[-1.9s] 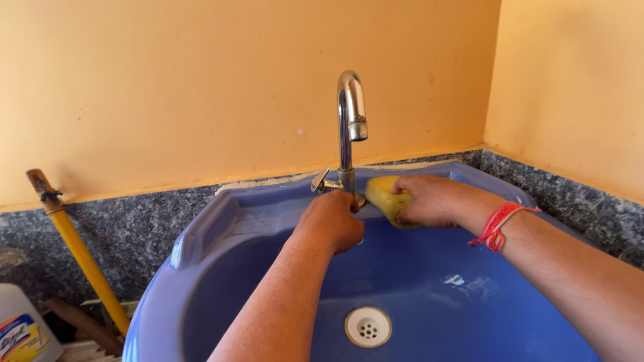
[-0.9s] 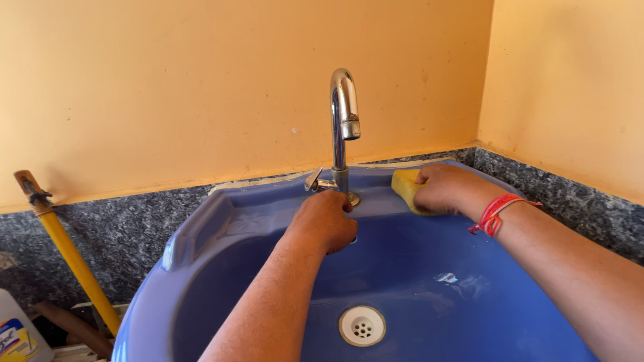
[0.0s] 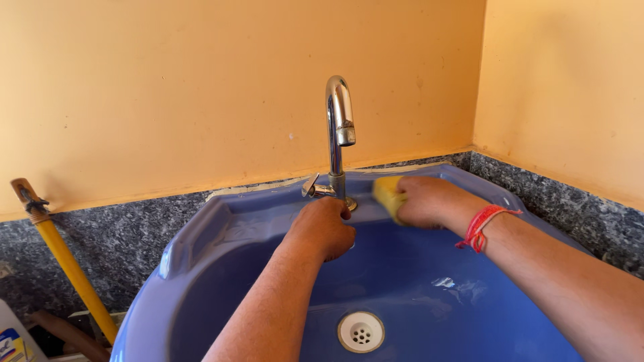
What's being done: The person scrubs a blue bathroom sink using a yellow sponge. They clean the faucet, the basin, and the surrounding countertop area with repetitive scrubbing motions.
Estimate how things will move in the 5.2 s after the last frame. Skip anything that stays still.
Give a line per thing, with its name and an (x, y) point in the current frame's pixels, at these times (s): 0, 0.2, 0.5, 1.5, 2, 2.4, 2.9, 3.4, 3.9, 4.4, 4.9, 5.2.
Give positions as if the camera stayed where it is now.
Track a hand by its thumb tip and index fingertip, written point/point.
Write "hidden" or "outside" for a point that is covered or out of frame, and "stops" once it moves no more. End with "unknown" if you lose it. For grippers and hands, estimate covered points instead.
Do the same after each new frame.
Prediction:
yellow sponge: (390, 197) (415, 191) (391, 193) (424, 196) (400, 200) (405, 202) (395, 202) (417, 197) (415, 195) (380, 206) (383, 199) (378, 204)
right hand: (403, 213)/(396, 196) (420, 203)/(421, 196) (400, 214)/(404, 195) (418, 206)/(427, 187) (402, 215)/(400, 196) (397, 220)/(401, 191) (400, 218)/(397, 190) (408, 211)/(410, 184) (414, 216)/(417, 189) (384, 226)/(381, 196) (389, 218)/(385, 188) (383, 224)/(378, 196)

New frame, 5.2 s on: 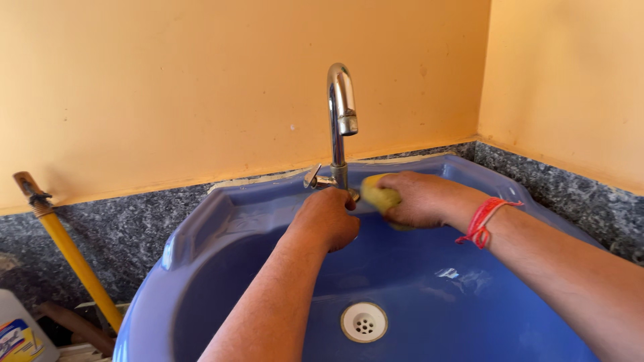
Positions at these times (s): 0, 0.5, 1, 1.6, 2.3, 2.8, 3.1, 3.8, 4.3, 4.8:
yellow sponge: (380, 195) (383, 196) (416, 186) (385, 191) (409, 187) (390, 193) (416, 186) (405, 190) (408, 186) (388, 193)
right hand: (385, 216)/(380, 188) (393, 213)/(384, 183) (415, 202)/(411, 175) (391, 215)/(385, 185) (407, 213)/(407, 183) (396, 223)/(391, 188) (412, 213)/(414, 179) (404, 214)/(404, 178) (408, 215)/(410, 182) (399, 225)/(393, 191)

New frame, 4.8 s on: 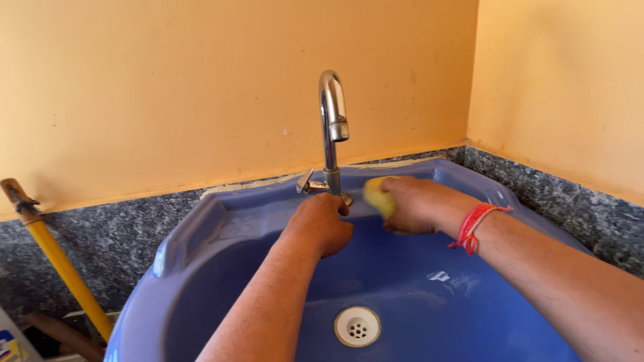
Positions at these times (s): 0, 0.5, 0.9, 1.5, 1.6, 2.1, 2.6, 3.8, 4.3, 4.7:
yellow sponge: (380, 197) (405, 190) (407, 191) (451, 216) (443, 203) (432, 195) (443, 200) (483, 215) (495, 225) (506, 242)
left hand: (347, 228)/(343, 212) (352, 225)/(348, 205) (408, 218)/(402, 207) (432, 228)/(423, 212) (432, 231)/(425, 215) (439, 231)/(432, 218) (445, 231)/(426, 215) (476, 234)/(459, 208) (488, 246)/(474, 225) (501, 267)/(478, 242)
right hand: (392, 228)/(386, 195) (416, 208)/(413, 187) (406, 214)/(407, 198) (472, 254)/(459, 233) (461, 238)/(446, 219) (444, 222)/(430, 204) (455, 234)/(441, 205) (494, 256)/(479, 219) (516, 267)/(485, 232) (531, 288)/(494, 248)

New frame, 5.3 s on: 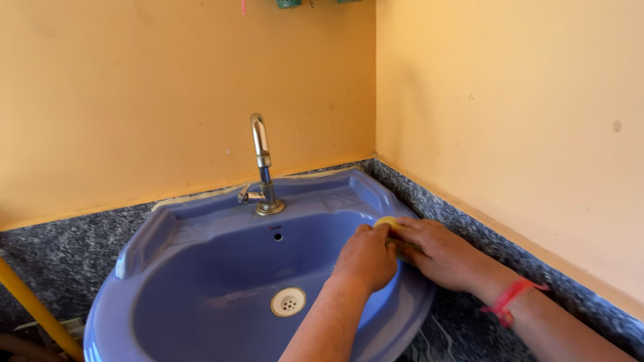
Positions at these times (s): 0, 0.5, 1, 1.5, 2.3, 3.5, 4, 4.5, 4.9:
yellow sponge: (389, 228) (403, 245) (411, 258) (410, 261) (401, 301) (358, 316) (304, 330) (275, 327) (294, 339)
left hand: (392, 244)/(388, 232) (394, 251)/(390, 237) (400, 264)/(393, 253) (406, 269)/(399, 256) (377, 300)/(384, 278) (346, 325)/(348, 302) (280, 339)/(294, 309) (250, 339)/(261, 301) (265, 334)/(277, 303)
right hand: (401, 252)/(387, 233) (409, 266)/(391, 243) (415, 275)/(399, 257) (418, 281)/(399, 261) (417, 337)/(398, 294) (384, 352)/(367, 306) outside/(303, 319) outside/(275, 327) outside/(284, 324)

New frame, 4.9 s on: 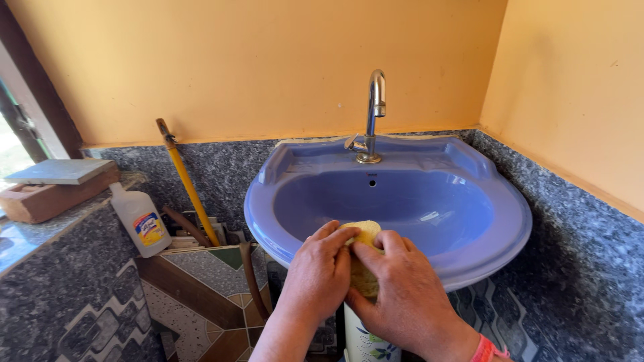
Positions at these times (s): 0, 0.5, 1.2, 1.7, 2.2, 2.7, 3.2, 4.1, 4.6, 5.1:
yellow sponge: (363, 251) (338, 263) (347, 259) (328, 252) (322, 251) (320, 248) (327, 248) (369, 250) (362, 254) (342, 254)
left hand: (342, 245)/(352, 228) (326, 225)/(330, 217) (293, 219)/(295, 216) stops
right hand: (349, 290)/(357, 241) (327, 288)/(342, 236) (345, 291)/(340, 240) (317, 279)/(324, 232) (309, 278)/(319, 228) (311, 270)/(318, 228) (319, 271)/(328, 233) (386, 274)/(358, 242) (397, 264)/(358, 238) (320, 261)/(333, 222)

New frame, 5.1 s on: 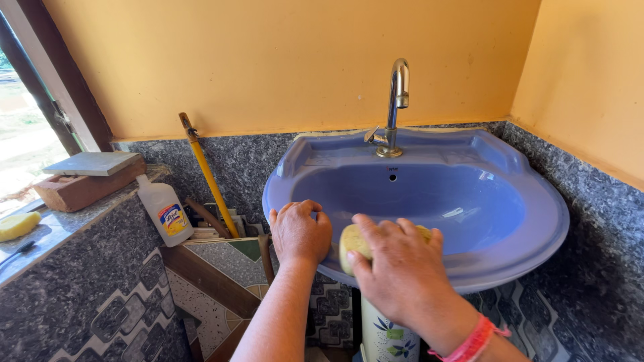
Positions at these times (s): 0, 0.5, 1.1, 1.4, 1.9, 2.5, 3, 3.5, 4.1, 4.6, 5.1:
yellow sponge: (367, 247) (437, 246) (451, 248) (375, 247) (368, 247) (361, 248) (361, 248) (359, 245) (369, 246) (389, 255) (454, 263)
left hand: (316, 213)/(319, 212) (314, 214)/(318, 213) (317, 213)/(319, 213) (318, 214)/(320, 212) (316, 214)/(319, 212) (316, 216)/(316, 214) (316, 215)/(318, 214) (317, 215)/(319, 213) (317, 215)/(320, 213) (318, 215)/(319, 212) (416, 218)/(408, 227)
right hand: (345, 253)/(358, 215) (404, 255)/(418, 221) (411, 257)/(420, 224) (351, 268)/(364, 233) (340, 270)/(354, 235) (335, 268)/(353, 230) (334, 269)/(349, 230) (330, 265)/(346, 231) (348, 262)/(360, 231) (368, 275)/(373, 231) (444, 276)/(430, 234)

